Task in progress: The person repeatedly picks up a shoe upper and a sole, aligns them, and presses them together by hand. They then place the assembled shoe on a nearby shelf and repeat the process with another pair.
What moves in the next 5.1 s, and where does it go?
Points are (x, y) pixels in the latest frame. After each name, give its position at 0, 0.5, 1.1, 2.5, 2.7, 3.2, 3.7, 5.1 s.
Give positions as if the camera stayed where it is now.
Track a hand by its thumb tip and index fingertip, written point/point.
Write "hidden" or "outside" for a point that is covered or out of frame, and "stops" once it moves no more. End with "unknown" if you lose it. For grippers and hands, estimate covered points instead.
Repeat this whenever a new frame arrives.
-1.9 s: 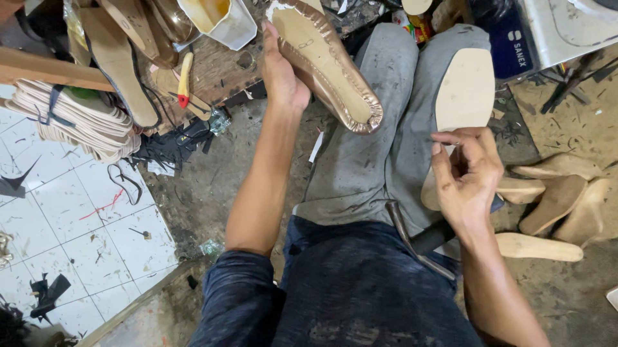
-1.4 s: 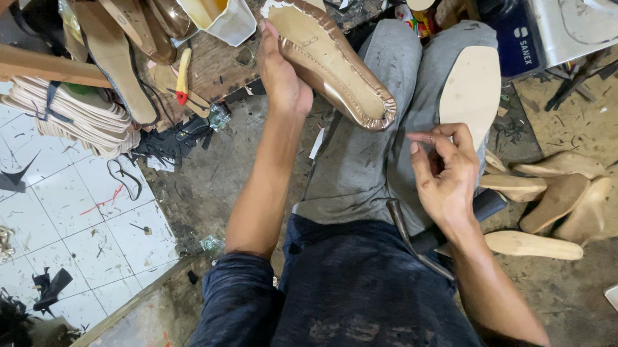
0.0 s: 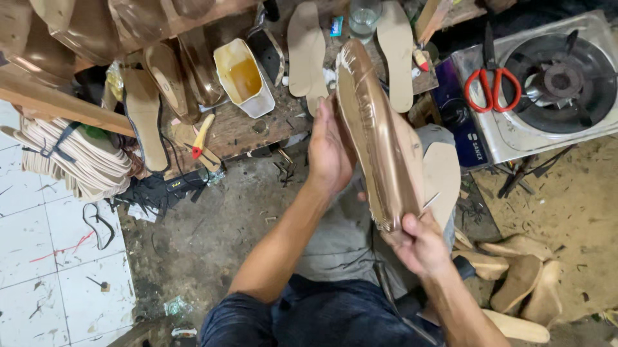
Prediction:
bronze shoe upper on a last: (375, 135) outside outside hidden hidden hidden hidden hidden
bronze shoe upper on a last: hidden outside outside (351, 114) (347, 122) (345, 123) (345, 121) (331, 124)
flat beige sole: (440, 183) (440, 183) (440, 183) (374, 178) (365, 173) (361, 170) (362, 168) (331, 127)
thin marking pen refill: (430, 201) hidden hidden hidden hidden hidden hidden (362, 198)
left hand: (327, 109)/(361, 97) (370, 158)/(378, 151) (367, 156)/(376, 150) (353, 121)/(357, 85) (363, 129)/(358, 93) (359, 125)/(360, 95) (356, 123)/(359, 96) (304, 75)/(299, 62)
right hand: (413, 214)/(387, 174) outside outside (388, 174)/(384, 177) (379, 167)/(376, 170) (377, 165)/(374, 165) (375, 165)/(373, 164) (355, 194)/(363, 172)

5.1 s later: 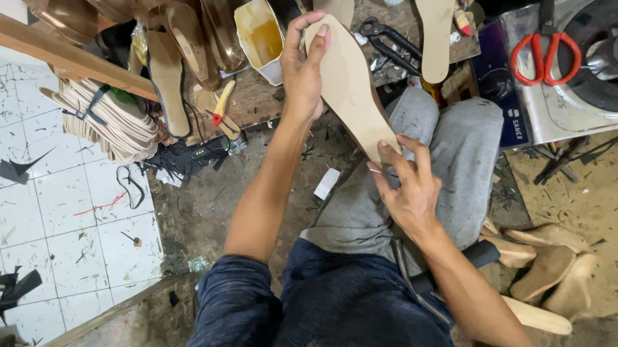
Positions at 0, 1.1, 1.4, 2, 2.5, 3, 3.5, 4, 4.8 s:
bronze shoe upper on a last: (351, 89) (354, 90) (354, 89) (354, 91) (356, 90) (356, 90) (388, 109) (423, 159) (416, 157)
flat beige sole: (350, 89) (350, 90) (350, 89) (350, 91) (351, 89) (353, 89) (391, 120) (424, 162) (415, 157)
thin marking pen refill: (380, 172) (393, 172) (391, 172) (388, 174) (377, 175) (379, 172) (387, 173) (406, 208) (403, 186)
left hand: (326, 34)/(321, 18) (317, 35)/(313, 16) (316, 35)/(314, 23) (315, 38)/(314, 26) (324, 33)/(321, 26) (332, 32)/(330, 20) (399, 86)/(388, 33) (441, 129)/(446, 99) (410, 152)/(432, 130)
right hand: (374, 167)/(384, 144) (376, 161)/(431, 122) (374, 160)/(418, 122) (373, 163)/(401, 135) (374, 165)/(386, 148) (375, 171)/(384, 154) (396, 169)/(398, 130) (410, 214)/(424, 165) (393, 209)/(420, 147)

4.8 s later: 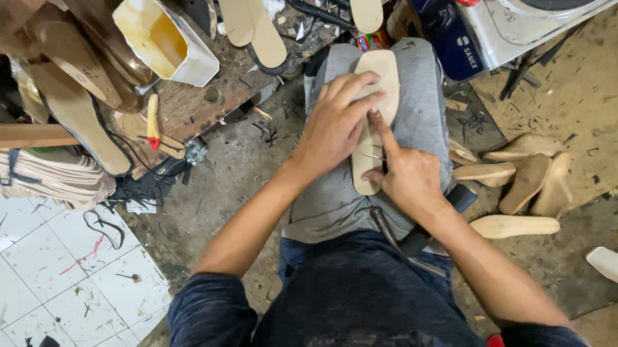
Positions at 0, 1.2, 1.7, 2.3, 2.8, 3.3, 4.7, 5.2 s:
bronze shoe upper on a last: (373, 123) (384, 105) (377, 122) (370, 133) (373, 120) (377, 113) (375, 131) (381, 139)
flat beige sole: (373, 121) (394, 97) (389, 126) (376, 116) (379, 103) (383, 96) (375, 134) (377, 142)
thin marking pen refill: (370, 155) hidden hidden hidden hidden (408, 49) (388, 176) (382, 205)
left hand: (366, 119)/(382, 91) (404, 170)/(425, 156) (392, 162)/(409, 155) (410, 137)/(419, 99) (400, 138)/(405, 109) (396, 132)/(399, 104) (364, 175)/(388, 101) (363, 175)/(386, 100)
right hand: (366, 180)/(375, 110) (356, 178)/(355, 164) (362, 144)/(357, 130) (373, 84)/(369, 77) (383, 51)/(388, 45) (422, 39)/(420, 45) (400, 195)/(391, 189) (394, 230)/(381, 214)

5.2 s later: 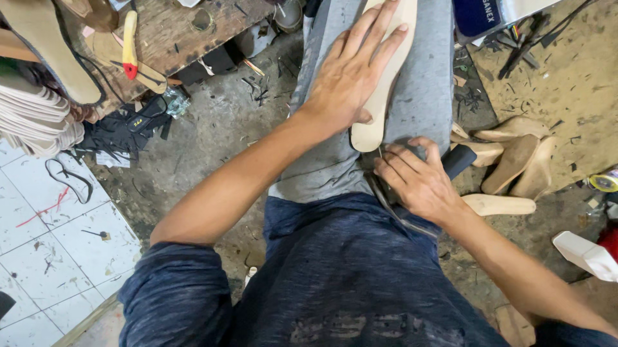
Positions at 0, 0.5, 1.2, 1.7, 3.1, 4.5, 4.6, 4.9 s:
bronze shoe upper on a last: (388, 77) (380, 80) (370, 77) (374, 75) (298, 19) outside outside outside
flat beige sole: (386, 73) (386, 75) (385, 71) (386, 68) (447, 59) stops
thin marking pen refill: (380, 152) hidden hidden hidden (391, 115) (363, 111) (362, 106) (362, 99)
left hand: (363, 121)/(401, 27) (365, 119)/(405, 27) (366, 117)/(407, 26) (371, 116)/(403, 25) outside outside outside outside
right hand: (390, 179)/(379, 161) (361, 172)/(354, 163) (364, 171)/(351, 156) (374, 171)/(373, 167) (384, 123)/(381, 107) (350, 126)/(369, 73) (348, 122)/(364, 71) (349, 109)/(360, 70)

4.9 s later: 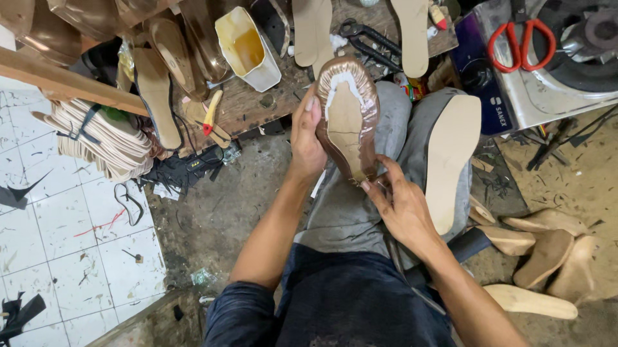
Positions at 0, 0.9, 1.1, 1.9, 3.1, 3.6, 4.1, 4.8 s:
bronze shoe upper on a last: (348, 118) (346, 117) (368, 112) outside outside stops
flat beige sole: (450, 161) (450, 161) (450, 161) (450, 161) (400, 134) (417, 139) (408, 138) (460, 134)
thin marking pen refill: (379, 179) (383, 177) hidden hidden hidden hidden hidden (494, 141)
left hand: (307, 104)/(326, 77) (315, 123)/(347, 79) (358, 135)/(361, 85) outside (265, 76)/(264, 54) outside unknown
right hand: (367, 186)/(379, 157) (357, 186)/(397, 133) (357, 178)/(399, 127) (466, 143)/(485, 118) (409, 134)/(415, 124) (423, 131)/(429, 124) (413, 132)/(418, 126) (469, 130)/(464, 127)

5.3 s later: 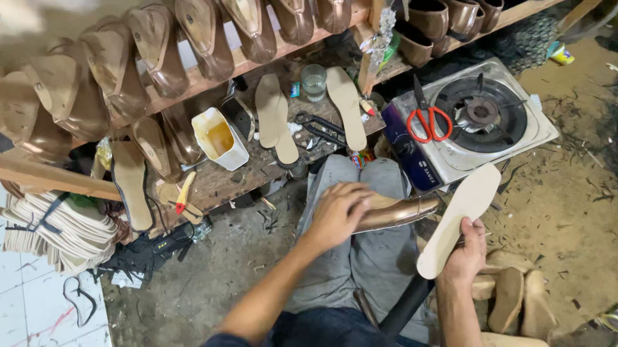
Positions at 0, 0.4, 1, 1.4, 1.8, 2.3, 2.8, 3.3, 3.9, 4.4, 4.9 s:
bronze shoe upper on a last: (388, 210) (351, 169) (292, 166) (292, 166) (292, 166) (293, 167) (289, 176) stops
flat beige sole: (460, 218) (431, 195) (321, 210) (316, 206) (316, 206) (317, 205) (294, 181) (285, 174) stops
left hand: (366, 205)/(371, 194) (360, 187)/(345, 150) (303, 173)/(296, 141) (304, 172)/(299, 148) (303, 171)/(299, 148) (303, 169)/(300, 149) (276, 151)/(265, 130) (260, 138)/(252, 129) (252, 139)/(248, 130) (250, 141)/(246, 132) (256, 139)/(252, 128)
right hand: (470, 222)/(467, 215) (436, 206)/(437, 205) (337, 213)/(339, 216) (332, 210)/(331, 211) (331, 209)/(332, 212) (332, 208)/(332, 208) (312, 225)/(328, 198) (316, 231)/(319, 209) (317, 226)/(348, 188) (315, 228)/(320, 213) (319, 234)/(321, 223)

